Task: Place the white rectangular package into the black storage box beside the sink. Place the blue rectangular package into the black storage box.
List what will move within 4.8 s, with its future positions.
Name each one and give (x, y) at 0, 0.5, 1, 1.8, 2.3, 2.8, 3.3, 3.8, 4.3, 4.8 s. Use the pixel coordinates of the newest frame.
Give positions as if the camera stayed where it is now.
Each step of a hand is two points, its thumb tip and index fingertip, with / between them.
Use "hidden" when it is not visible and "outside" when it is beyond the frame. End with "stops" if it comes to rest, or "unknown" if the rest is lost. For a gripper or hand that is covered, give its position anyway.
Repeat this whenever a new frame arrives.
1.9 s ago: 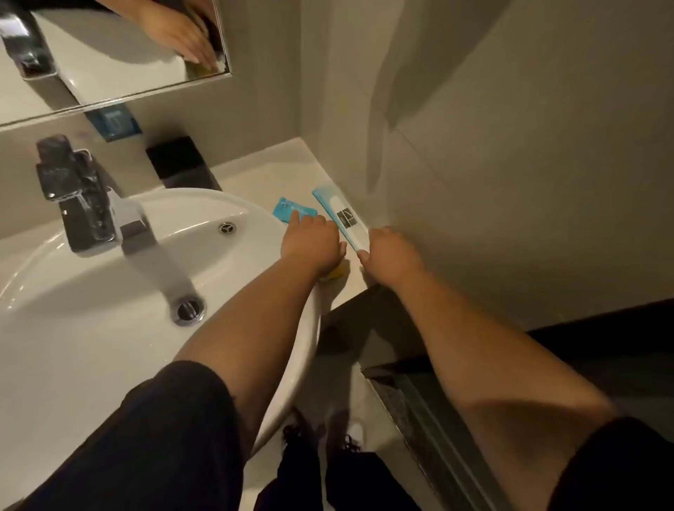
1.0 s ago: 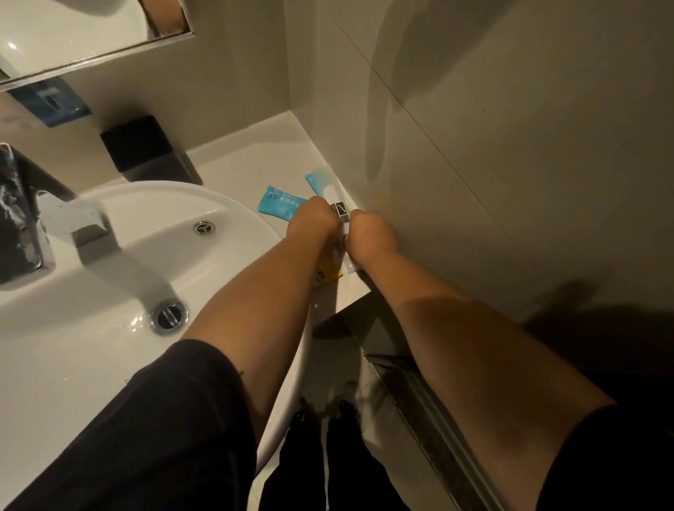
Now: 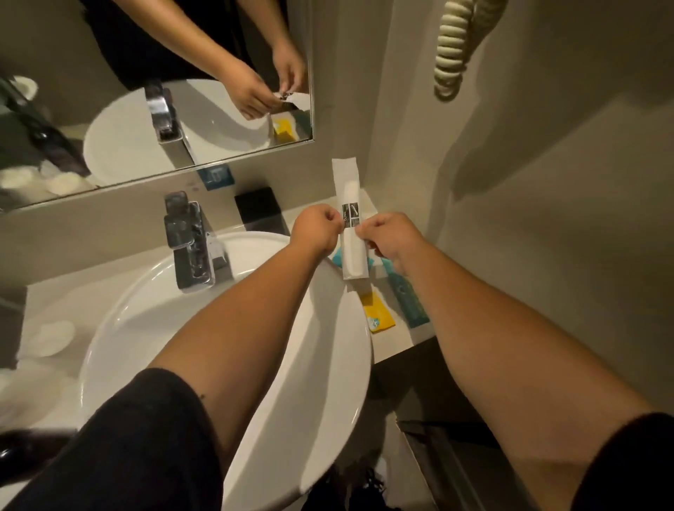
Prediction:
white rectangular package: (351, 218) (285, 184) (244, 153) (256, 193) stops
long blue dotted package: (400, 287) (400, 287) (400, 287) (400, 287) (400, 287) (400, 287) (400, 287) (400, 287) (400, 287) (403, 268)
left hand: (336, 222)/(344, 228) (273, 193)/(278, 196) (230, 162)/(237, 162) (244, 203)/(252, 207) (241, 203)/(246, 208) (244, 203)/(246, 205) (257, 200)/(248, 196) (316, 237)/(300, 206) (387, 269)/(374, 235) (400, 279)/(386, 265)
right hand: (356, 231)/(356, 233) (294, 202)/(294, 201) (253, 167)/(253, 167) (266, 201)/(268, 211) (270, 204)/(270, 205) (266, 202)/(269, 205) (274, 188)/(276, 184) (347, 239)/(352, 206) (402, 288)/(415, 263) (405, 287)/(411, 275)

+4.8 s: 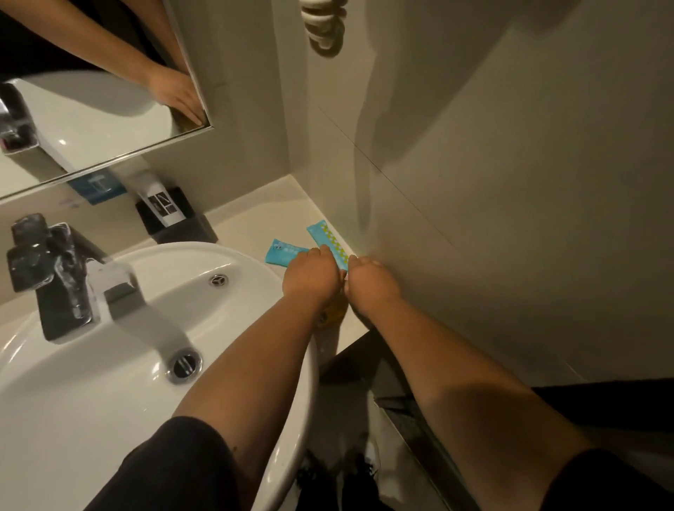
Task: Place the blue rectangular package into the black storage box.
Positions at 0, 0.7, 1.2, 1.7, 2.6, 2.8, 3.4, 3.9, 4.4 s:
long blue dotted package: (339, 256) (340, 264) (281, 205) (127, 146) (150, 194) (155, 193) (160, 197) (165, 190) (165, 184)
left hand: (340, 267)/(324, 254) (332, 260)/(326, 265) (272, 201)/(274, 212) (116, 153)/(125, 156) (137, 202)/(146, 210) (142, 201)/(151, 210) (146, 204)/(154, 214) (151, 203)/(149, 213) (178, 216)/(162, 216)
right hand: (347, 274)/(353, 260) (342, 273)/(348, 266) (293, 215)/(299, 221) (153, 162)/(161, 175) (170, 202)/(177, 213) (175, 203)/(184, 212) (177, 207)/(187, 216) (173, 201)/(181, 198) (207, 206)/(211, 187)

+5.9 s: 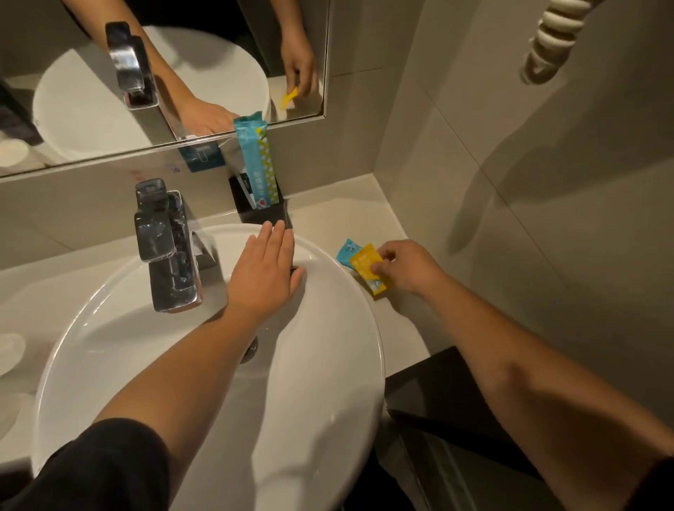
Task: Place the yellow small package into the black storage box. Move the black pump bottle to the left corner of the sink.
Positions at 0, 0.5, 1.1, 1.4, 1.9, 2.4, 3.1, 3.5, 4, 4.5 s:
small yellow packet: (371, 269) (358, 260) (347, 229) (294, 175) (259, 180) (260, 196) hidden hidden hidden hidden
small blue packet: (350, 254) (348, 248) (336, 213) (285, 152) hidden hidden hidden hidden hidden hidden
left hand: (300, 267)/(283, 235) (301, 265)/(283, 232) (299, 267)/(282, 235) (299, 267)/(282, 237) (299, 266)/(282, 236) (300, 266)/(283, 236) (299, 268)/(283, 239) (298, 260)/(283, 222) (308, 301)/(290, 263) (295, 439)/(263, 412)
right hand: (377, 268)/(375, 266) (362, 258)/(368, 253) (348, 226)/(349, 222) (296, 173)/(294, 163) (262, 178)/(260, 170) (265, 194)/(266, 183) (303, 205)/(303, 202) (354, 241)/(356, 213) (348, 299)/(355, 254) (337, 426)/(328, 364)

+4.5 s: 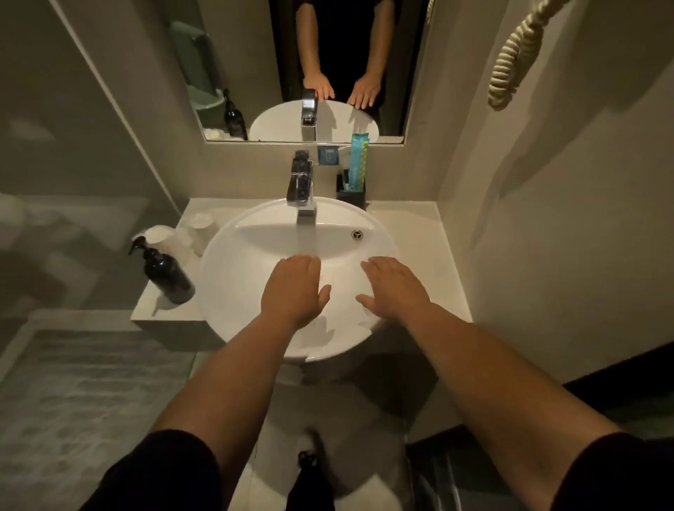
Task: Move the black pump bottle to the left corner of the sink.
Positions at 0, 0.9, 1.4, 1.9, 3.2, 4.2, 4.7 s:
black pump bottle: (166, 274) (166, 274) (168, 271) (167, 271) (187, 166) (222, 185) (223, 184)
left hand: (331, 284)/(318, 268) (149, 303)/(132, 293) (150, 283)/(135, 262) (151, 279)/(147, 260) (176, 168)/(174, 152) (212, 187)/(214, 174) (213, 188)/(215, 175)
right hand: (356, 295)/(362, 262) (184, 297)/(192, 267) (162, 282)/(169, 257) (157, 279)/(160, 254) (187, 170)/(183, 145) (218, 189)/(224, 174) (218, 188)/(228, 173)

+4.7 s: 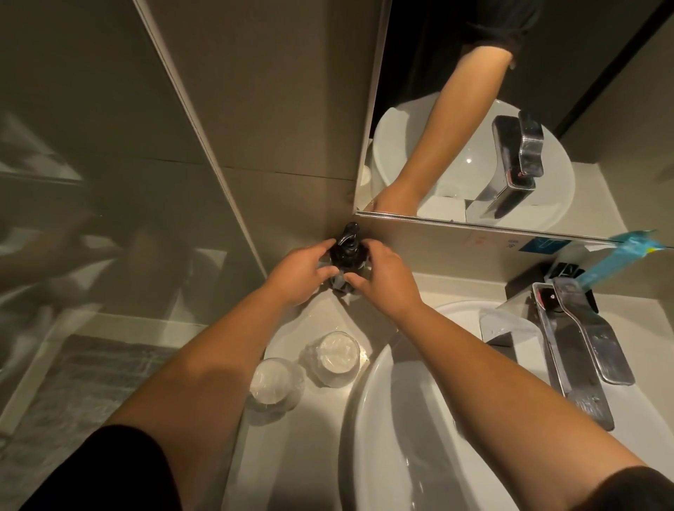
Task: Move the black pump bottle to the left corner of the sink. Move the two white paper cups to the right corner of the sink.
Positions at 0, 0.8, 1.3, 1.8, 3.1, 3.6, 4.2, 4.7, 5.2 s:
white paper cup: (274, 386) (274, 386) (274, 386) (274, 391) (457, 500) outside outside (632, 324) (627, 324)
left hand: (335, 268)/(332, 238) (321, 305)/(305, 271) (268, 455)/(241, 412) (250, 418)/(217, 374) outside/(434, 482) outside outside/(670, 329) (623, 325)/(612, 309) (604, 339)/(601, 309)
right hand: (346, 275)/(359, 244) (365, 315)/(380, 272) (317, 448)/(312, 389) (284, 421)/(291, 373) outside/(468, 479) outside outside (638, 340)/(637, 315) (638, 340)/(638, 313)

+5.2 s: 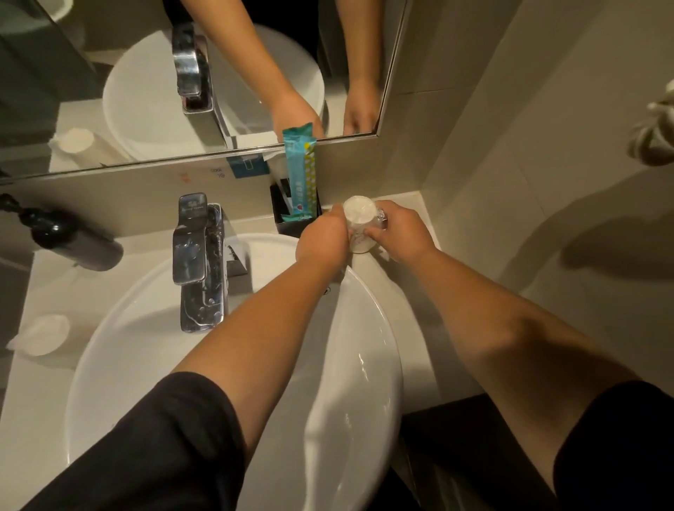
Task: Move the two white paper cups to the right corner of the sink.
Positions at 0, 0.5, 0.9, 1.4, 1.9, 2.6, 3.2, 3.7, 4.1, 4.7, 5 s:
white paper cup: (51, 340) (51, 340) (51, 340) (51, 340) (51, 340) (51, 340) (62, 345) outside (73, 394) (354, 423) (406, 387)
left hand: (344, 241)/(340, 214) (338, 259)/(335, 245) (336, 327)/(319, 297) (266, 470)/(238, 433) outside/(46, 494) outside (44, 362)/(43, 337) outside (48, 414)/(57, 370) (346, 438)/(343, 383) (403, 400)/(395, 353)
right hand: (367, 233)/(371, 208) (377, 261)/(406, 219) (367, 324)/(380, 281) (322, 465)/(323, 397) (163, 496)/(169, 429) (45, 397)/(73, 361) (62, 350)/(76, 318) outside (72, 426)/(80, 359) (361, 450)/(366, 391) (419, 410)/(429, 350)

